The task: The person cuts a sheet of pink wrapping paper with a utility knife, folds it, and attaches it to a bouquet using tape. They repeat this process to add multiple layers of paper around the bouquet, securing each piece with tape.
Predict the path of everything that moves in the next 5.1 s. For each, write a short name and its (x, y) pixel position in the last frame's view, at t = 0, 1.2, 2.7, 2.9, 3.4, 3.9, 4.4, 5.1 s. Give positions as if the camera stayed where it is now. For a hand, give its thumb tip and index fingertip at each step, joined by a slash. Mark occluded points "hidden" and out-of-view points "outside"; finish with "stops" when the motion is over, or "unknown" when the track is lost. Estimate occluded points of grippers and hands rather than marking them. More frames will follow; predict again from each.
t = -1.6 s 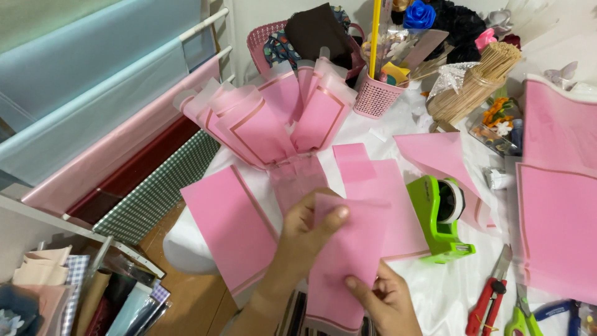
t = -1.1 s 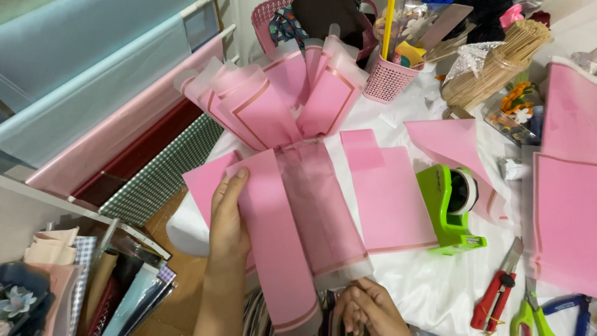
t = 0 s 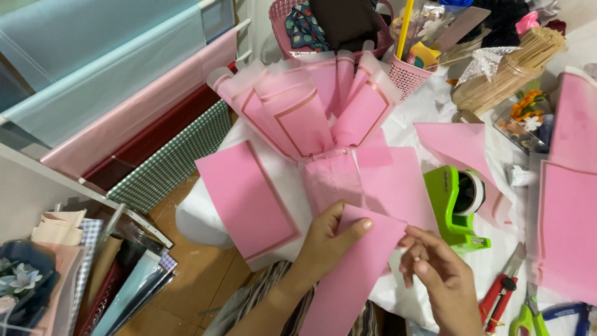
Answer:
pink wrapping paper sheet: (350, 275) (333, 261) (333, 260) (332, 239) (351, 228) (349, 223) (347, 231) (349, 233)
left hand: (369, 222)/(356, 230) (349, 207)/(349, 205) (335, 207)/(336, 207) (338, 177)/(337, 182) (344, 160)/(347, 155) (337, 165)/(334, 152) (344, 189)/(340, 166) (350, 189)/(344, 167)
right hand: (416, 262)/(408, 229) (349, 202)/(348, 201) (339, 204)/(340, 200) (344, 178)/(342, 175) (357, 154)/(353, 154) (355, 156)/(350, 154) (347, 163)/(344, 163) (342, 161)/(342, 158)

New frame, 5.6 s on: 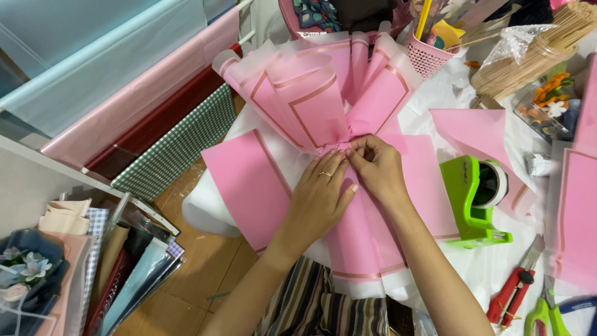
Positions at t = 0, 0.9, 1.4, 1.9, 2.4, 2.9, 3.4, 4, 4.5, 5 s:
strip of clear tape: hidden hidden hidden hidden (507, 219) (488, 257) (501, 257) (391, 165) (336, 147) (331, 150)
right hand: (347, 152)/(348, 149) (347, 147)/(348, 148) (398, 175)/(396, 165) (502, 223)/(500, 215) (521, 229)/(540, 220) (501, 279)/(503, 275) (503, 267)/(509, 276) (409, 179)/(402, 169) (351, 148)/(333, 145) (347, 149)/(330, 146)

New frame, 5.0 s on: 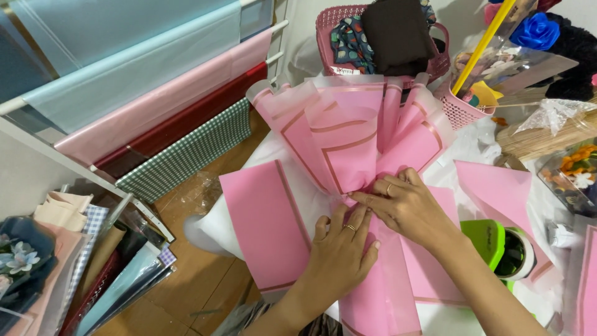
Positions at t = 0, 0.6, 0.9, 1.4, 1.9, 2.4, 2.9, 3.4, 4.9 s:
right hand: (367, 199)/(351, 192) (371, 197)/(353, 193) (368, 192)/(371, 187) (372, 191)/(383, 184) (388, 192)/(392, 193) (378, 196)/(384, 190) (387, 197)/(399, 196) (391, 193)/(403, 196) (353, 200)/(353, 204)

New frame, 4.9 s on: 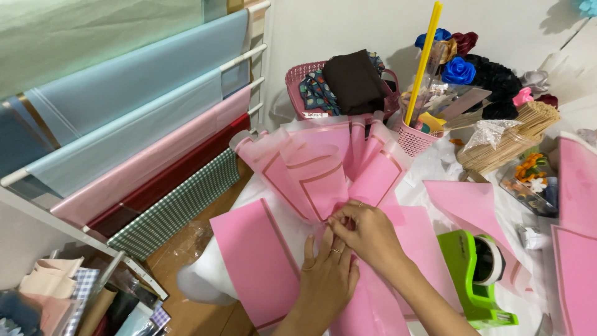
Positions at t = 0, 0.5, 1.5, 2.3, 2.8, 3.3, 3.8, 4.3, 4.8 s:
right hand: (333, 222)/(334, 226) (355, 206)/(351, 215) (378, 207)/(371, 215) (356, 218)/(351, 228) (354, 218)/(349, 226) (344, 224)/(336, 226) (337, 226)/(331, 233) (334, 227)/(327, 234) (346, 225)/(329, 234)

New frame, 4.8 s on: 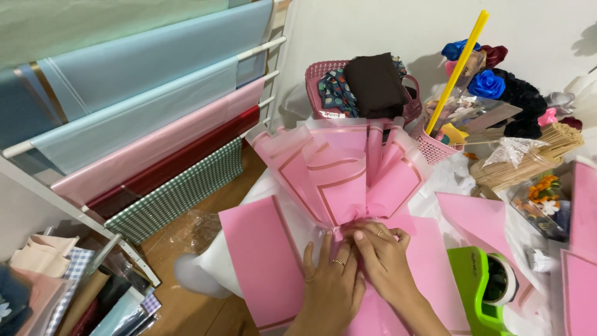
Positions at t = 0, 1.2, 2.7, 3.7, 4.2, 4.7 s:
pink wrapping paper sheet: (368, 308) (358, 304) (360, 290) (353, 290) (350, 290) (352, 295)
pink paper bouquet: (349, 191) (349, 191) (363, 181) (359, 183) (359, 183) (354, 183)
left hand: (359, 275)/(357, 240) (357, 258)/(355, 232) (375, 246)/(380, 223) (348, 274)/(350, 284) (343, 246)/(337, 248) (331, 313)/(329, 315)
right hand: (360, 233)/(340, 240) (362, 245)/(351, 222) outside outside outside outside

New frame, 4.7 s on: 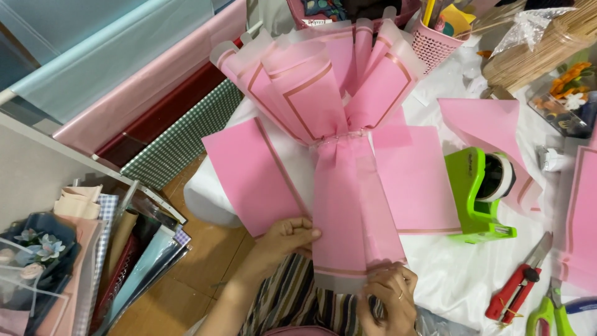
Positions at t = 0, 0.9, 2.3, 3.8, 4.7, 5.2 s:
pink wrapping paper sheet: (339, 217) (362, 224) stops
pink paper bouquet: (329, 103) (350, 98) stops
strip of clear tape: hidden hidden (509, 267) (529, 280) (384, 202) (323, 203)
left hand: (318, 233)/(317, 235) (409, 333)/outside (497, 220)/(503, 233) (556, 254)/(585, 251) (317, 207)/(320, 175) (286, 201)/(270, 177)
right hand: (362, 286)/(365, 292) (479, 181)/(492, 174) (538, 314)/(532, 296) (516, 310)/(511, 305) (455, 217)/(452, 222) (387, 230)/(394, 249)

